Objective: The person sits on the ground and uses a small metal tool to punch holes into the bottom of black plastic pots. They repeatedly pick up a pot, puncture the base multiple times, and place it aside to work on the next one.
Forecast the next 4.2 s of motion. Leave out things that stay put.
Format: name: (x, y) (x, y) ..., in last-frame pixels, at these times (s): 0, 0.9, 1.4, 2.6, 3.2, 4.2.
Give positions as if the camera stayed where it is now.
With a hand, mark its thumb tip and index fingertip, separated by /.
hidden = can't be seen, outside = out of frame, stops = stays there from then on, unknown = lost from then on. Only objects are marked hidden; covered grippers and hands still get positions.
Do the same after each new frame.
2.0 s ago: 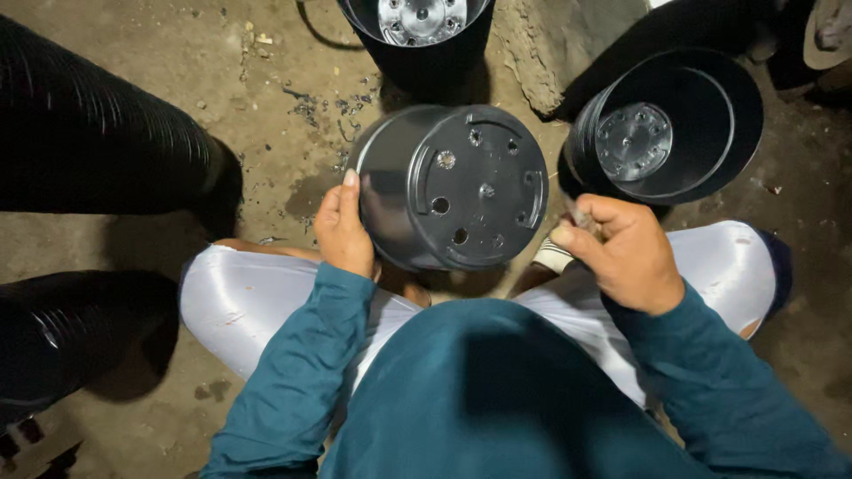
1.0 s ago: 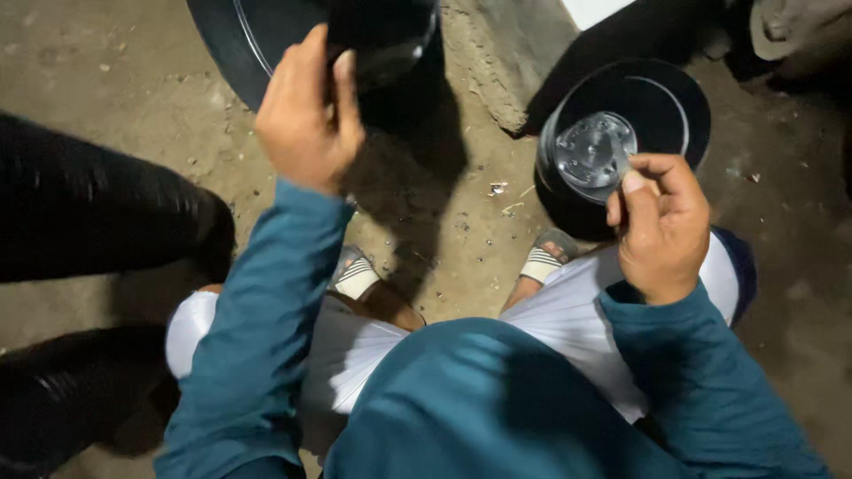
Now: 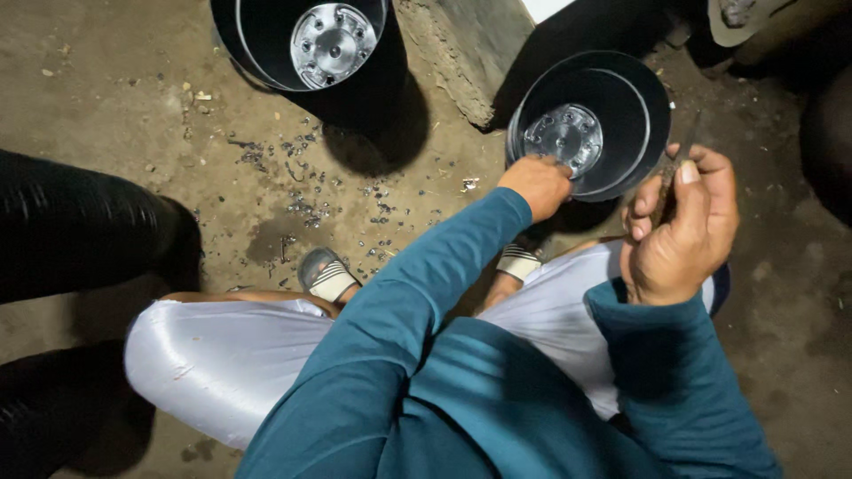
small metal knife: (679, 166) (586, 172) (451, 237) (448, 259) (429, 261) (436, 251)
black plastic pot: (591, 126) (417, 222) (389, 270) stops
left hand: (556, 192)/(555, 191) (364, 143)/(344, 162) (358, 197)/(355, 213) (359, 200)/(328, 216) (357, 203)/(331, 224) (360, 201)/(324, 221)
right hand: (693, 162)/(675, 159) (592, 187)/(589, 170) (462, 244)/(452, 226) (460, 257)/(451, 268) (448, 278)/(434, 252) (457, 262)/(446, 253)

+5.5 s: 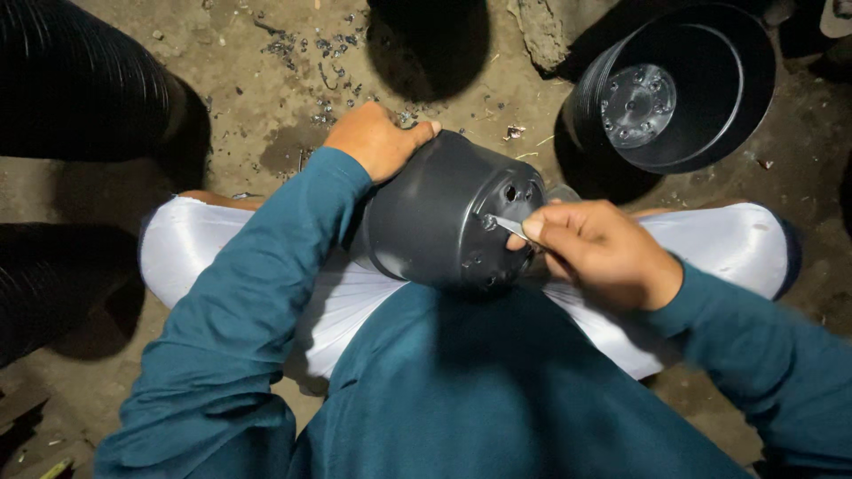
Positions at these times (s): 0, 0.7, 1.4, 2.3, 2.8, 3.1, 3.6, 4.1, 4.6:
small metal knife: (516, 229) (503, 233) hidden (542, 218) (552, 228) (543, 239) (556, 229) (523, 245) (479, 239)
left hand: (434, 127)/(384, 142) (437, 136)/(385, 141) (434, 130)/(388, 146) (441, 135)/(417, 157) (422, 127)/(392, 149) (429, 135)/(397, 158) (440, 135)/(411, 158) (437, 131)/(394, 152) (436, 134)/(391, 146)
right hand: (533, 231)/(515, 255) (534, 268)/(526, 212) (543, 171)/(543, 171) (570, 234)/(556, 212) (569, 237)/(552, 252) (560, 258)/(555, 242) (580, 250)/(584, 234) (549, 261)/(532, 236) (523, 257)/(478, 227)

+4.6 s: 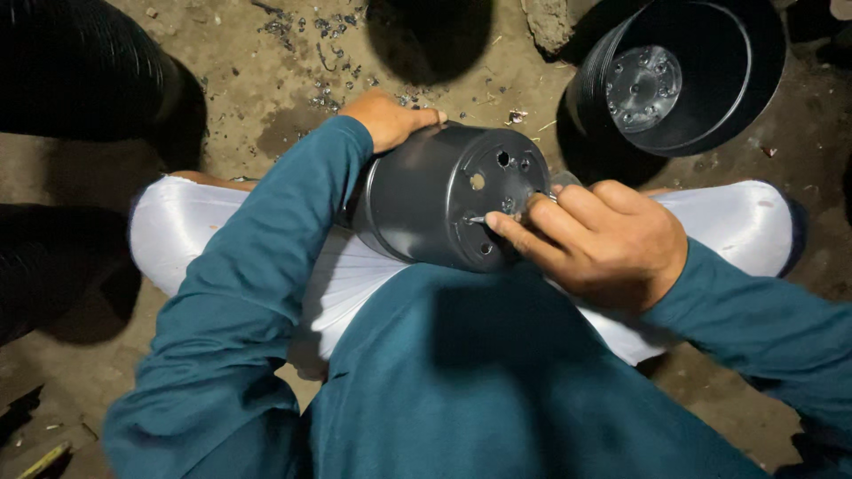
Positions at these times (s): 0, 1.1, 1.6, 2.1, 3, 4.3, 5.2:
small metal knife: (490, 220) (509, 230) (525, 208) (544, 211) (503, 230) (533, 246) (580, 189)
left hand: (441, 118)/(394, 130) (441, 113)/(397, 132) (441, 111)/(400, 129) (450, 111)/(425, 131) (454, 117)/(430, 131) (448, 121)/(424, 127) (447, 120)/(428, 138)
right hand: (534, 239)/(489, 207) (526, 236)/(529, 257) (498, 225)/(496, 220) (591, 232)/(563, 198) (546, 249)/(506, 225) (552, 246)/(544, 266) (560, 207)/(577, 208)

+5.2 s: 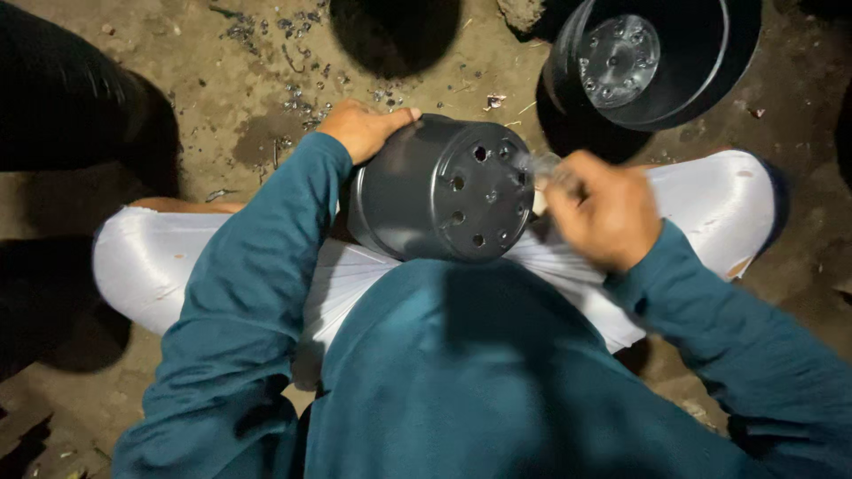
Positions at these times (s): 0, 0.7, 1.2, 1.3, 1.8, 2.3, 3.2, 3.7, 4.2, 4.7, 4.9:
small metal knife: (554, 174) (627, 137) (633, 131) (664, 126) (831, 114) (824, 121) (588, 133) (477, 211) (517, 141) (493, 161) (494, 159)
black plastic pot: (442, 189) (427, 163) outside outside outside outside outside hidden hidden hidden hidden
black plastic pot: (660, 51) (660, 51) (660, 51) (660, 51) (660, 51) (703, 36) (423, 193) (433, 188) stops
left hand: (417, 118)/(401, 137) (389, 68)/(367, 80) unknown
right hand: (536, 195)/(554, 194) (603, 140)/(624, 162) (618, 135)/(628, 152) (647, 131)/(650, 146) (805, 122)/(783, 133) (804, 131)/(790, 139) (607, 151)/(602, 133) (493, 217)/(483, 195) (529, 152)/(523, 128) (533, 177)/(507, 154) (545, 173)/(499, 152)

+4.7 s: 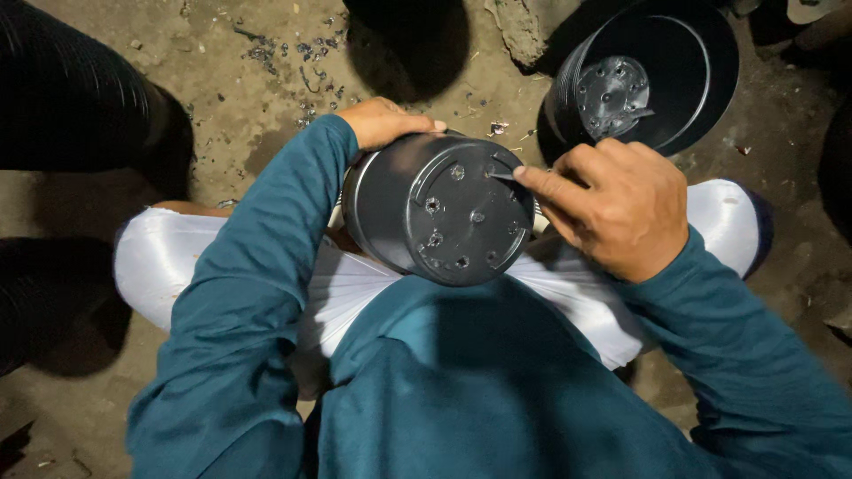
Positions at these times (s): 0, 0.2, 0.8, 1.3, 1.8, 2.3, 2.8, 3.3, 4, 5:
small metal knife: (509, 177) (509, 174) (514, 174) (533, 211) (545, 175) (559, 189) (536, 195) (528, 197) (554, 233) (552, 217)
left hand: (438, 126)/(423, 140) (441, 127)/(419, 143) (447, 141)/(412, 151) (444, 130)/(416, 146) (444, 127)/(423, 141) (440, 126)/(438, 138) (445, 131)/(433, 148) (450, 138)/(420, 152) (453, 132)/(442, 142) (451, 134)/(413, 147)
right hand: (544, 194)/(522, 171) (556, 191)/(515, 168) (552, 189)/(529, 163) (544, 203)/(530, 226) (532, 182)/(528, 175) (572, 200)/(572, 179) (590, 213)/(550, 190) (575, 208)/(541, 181) (566, 226)/(554, 246) (578, 225)/(576, 211)

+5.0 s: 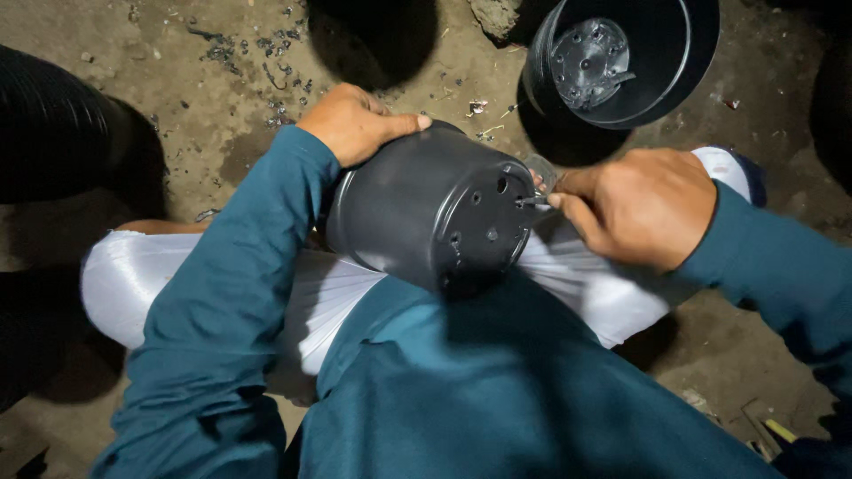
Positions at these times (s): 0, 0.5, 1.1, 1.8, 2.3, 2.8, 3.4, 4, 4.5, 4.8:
small metal knife: (535, 201) (547, 224) (535, 218) (553, 211) (685, 204) (787, 199) (741, 262) (751, 274) (736, 274) (747, 272)
black plastic pot: (431, 208) (430, 199) (432, 201) (432, 196) (416, 168) (385, 42) outside stops
black plastic pot: (628, 51) (628, 51) (628, 51) (628, 51) (628, 51) (628, 51) (628, 51) (639, 53) (666, 23) (534, 85)
left hand: (422, 125)/(385, 142) (414, 112)/(396, 130) (417, 113)/(397, 132) (413, 106)/(398, 123) (377, 75)/(360, 74) unknown
right hand: (562, 207)/(559, 192) (567, 215)/(549, 241) (555, 221)/(544, 248) (528, 223)/(535, 205) (706, 142)/(677, 175) (771, 206)/(753, 204) (721, 271)/(710, 259) (723, 276)/(720, 257) (711, 277)/(701, 263) (727, 277)/(720, 261)

